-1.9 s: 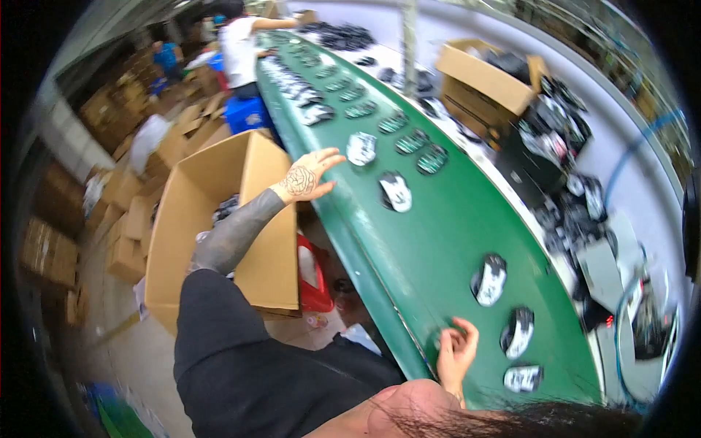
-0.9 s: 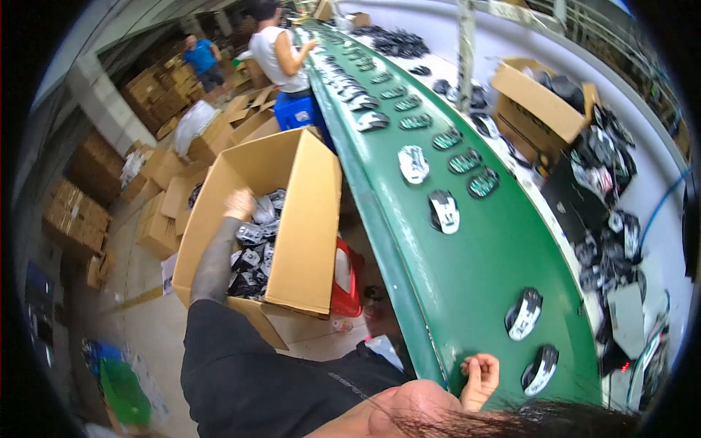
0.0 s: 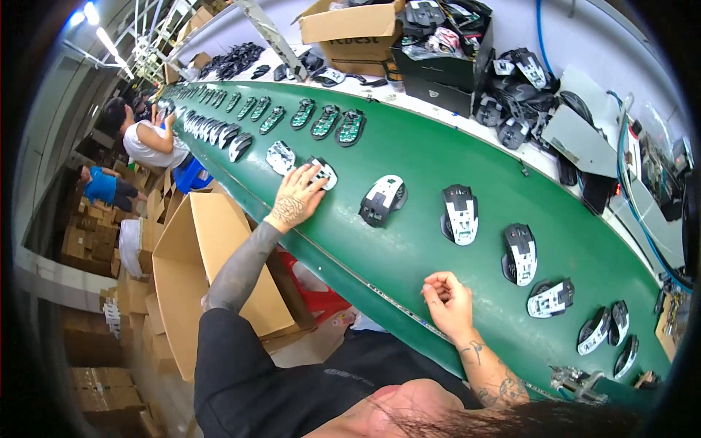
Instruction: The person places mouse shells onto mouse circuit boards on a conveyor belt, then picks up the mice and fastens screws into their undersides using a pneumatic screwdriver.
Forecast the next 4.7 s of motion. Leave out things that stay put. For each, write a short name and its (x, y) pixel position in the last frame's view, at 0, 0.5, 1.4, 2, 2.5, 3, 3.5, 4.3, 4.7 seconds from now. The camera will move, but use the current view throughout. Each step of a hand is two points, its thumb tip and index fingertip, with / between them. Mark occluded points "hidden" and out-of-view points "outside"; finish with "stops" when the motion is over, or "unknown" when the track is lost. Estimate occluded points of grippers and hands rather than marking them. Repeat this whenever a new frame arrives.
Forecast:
black and white mouse shell: (382, 200) (396, 196) (351, 125) (353, 124) (364, 135) (386, 184) (393, 180) (399, 219) (404, 214)
black and white mouse shell: (321, 173) (294, 171) (294, 171) (294, 171) (294, 171) (294, 171) (294, 171) (294, 171) (300, 168)
left hand: (321, 195)/(325, 179) (384, 214)/(410, 212) (361, 137)/(336, 118) (370, 134)/(348, 120) (381, 143)/(359, 122) (413, 180)/(397, 156) (397, 167)/(389, 154) (419, 182)/(411, 170) (320, 173)/(295, 159)
right hand: (426, 287)/(428, 283) (434, 284)/(437, 282) (425, 288)/(428, 285) (428, 285)/(431, 281) (435, 281)/(440, 279) (437, 286)/(441, 285) (454, 283)/(457, 280) (454, 275)/(456, 273) (444, 278)/(446, 276)

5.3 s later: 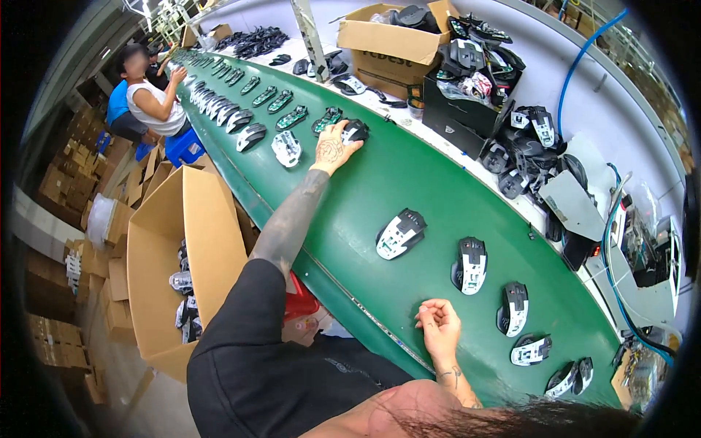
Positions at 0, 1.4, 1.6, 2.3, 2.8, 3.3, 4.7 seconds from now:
black and white mouse shell: (353, 132) (355, 191) (360, 191) (366, 194) stops
black and white mouse shell: (286, 149) (286, 149) (286, 149) (282, 149) (283, 167) (331, 122) (330, 162)
left hand: (359, 142)/(345, 119) (395, 188)/(385, 161) (398, 184)/(385, 159) (298, 159)/(280, 144) (285, 170)/(262, 154) (337, 134)/(322, 114) (346, 139)/(340, 138)

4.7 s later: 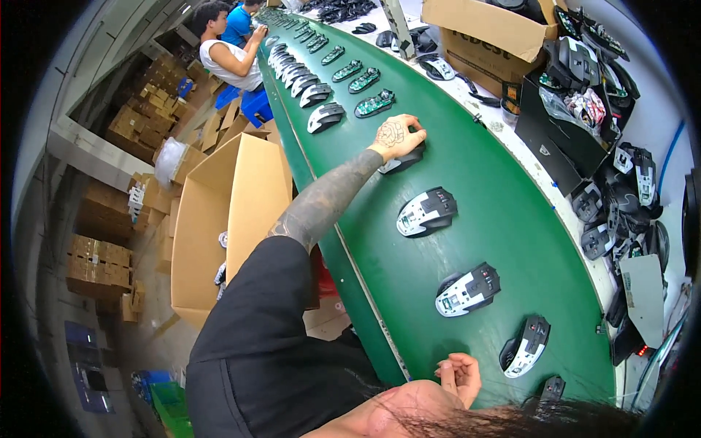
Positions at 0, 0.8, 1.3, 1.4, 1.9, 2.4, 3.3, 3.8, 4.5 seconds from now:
black and white mouse shell: (325, 117) (325, 117) (325, 117) (325, 117) (325, 117) (329, 118) (394, 98) (398, 102) (400, 106)
left hand: (424, 134)/(419, 131) (427, 137)/(421, 134) (428, 138)/(422, 136) (429, 139)/(423, 137) (430, 141)/(425, 138) (338, 126)/(321, 110) (403, 110)/(392, 87) (406, 115)/(396, 90) (406, 119)/(398, 93)

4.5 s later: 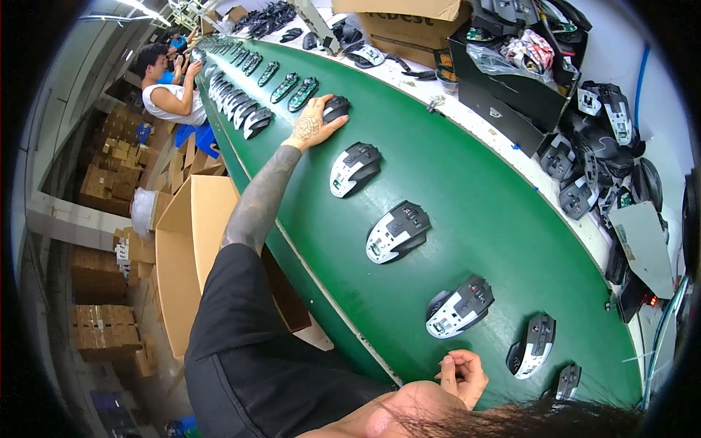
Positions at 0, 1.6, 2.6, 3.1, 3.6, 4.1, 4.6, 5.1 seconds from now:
black and white mouse shell: (459, 307) (457, 245) (502, 338) (494, 342) (484, 343) (477, 359) (485, 346) (481, 368)
black and white mouse shell: (334, 109) (283, 172) stops
left hand: (344, 122)/(330, 96) (459, 263)/(473, 231) (520, 309)/(535, 304) (513, 322)/(530, 304) (498, 319)/(522, 312) (493, 336)/(521, 325) (500, 321)/(522, 317) (499, 344)/(521, 343)
right hand: (447, 358)/(452, 356) outside unknown

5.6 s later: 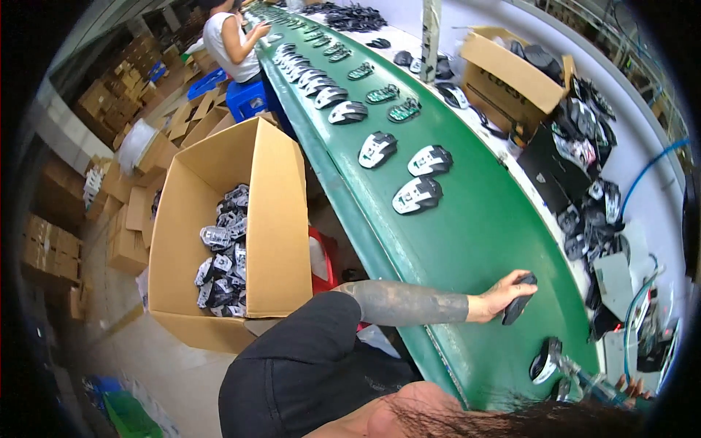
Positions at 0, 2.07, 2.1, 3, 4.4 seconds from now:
black and white mouse shell: (519, 299) (522, 301) (526, 303) (532, 319) (548, 338)
black and white mouse shell: (417, 196) (417, 196) (417, 196) (417, 196) (526, 317)
teal pneumatic screwdriver: (608, 394) (570, 396) (570, 398) (571, 393) (588, 386)
left hand: (534, 287)/(532, 275) (530, 297)/(538, 279) (527, 295)/(537, 277) (532, 311)/(541, 295) (526, 299)/(539, 296)
right hand: (632, 394)/(645, 381) outside/(610, 429) outside/(611, 423) outside/(601, 417) (604, 437)/(622, 410)

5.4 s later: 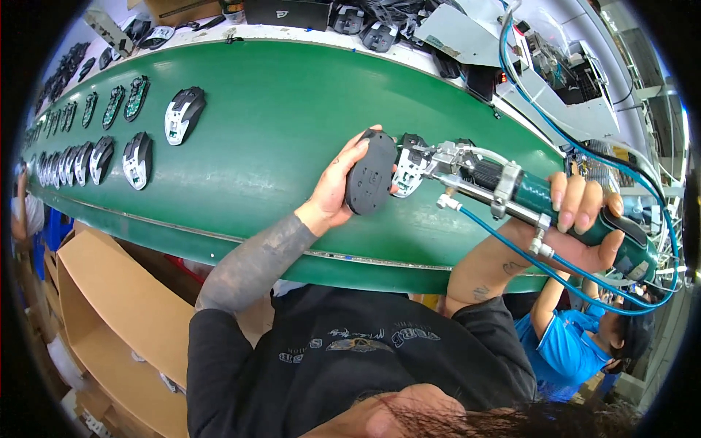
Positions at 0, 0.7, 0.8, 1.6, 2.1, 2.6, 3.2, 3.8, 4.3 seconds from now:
black and white mouse shell: (370, 172) (379, 183) (379, 183) (346, 148) (337, 144) (356, 154) (384, 131) stops
black and white mouse shell: (184, 115) (184, 115) (184, 115) (184, 115) (184, 115) (184, 115) (184, 115) (291, 116) (361, 157)
teal pneumatic screwdriver: (539, 197) (532, 195) (532, 194) (504, 219) (500, 212) (498, 222) (536, 181) (552, 192) (534, 187)
left hand: (361, 141)/(381, 129) (373, 152)/(390, 136) (374, 155)/(392, 139) (331, 126)/(342, 98) (325, 121)/(332, 101) (342, 128)/(351, 112) (343, 106)/(320, 69) (302, 71)/(311, 59) (345, 125)/(368, 111)
right hand: (617, 249)/(622, 206) (613, 250)/(617, 207) (613, 250)/(617, 209) (598, 278)/(601, 225) (598, 258)/(593, 199) (600, 283)/(598, 226) (597, 187)/(582, 182) (606, 201)/(594, 167) (609, 225)/(609, 187)

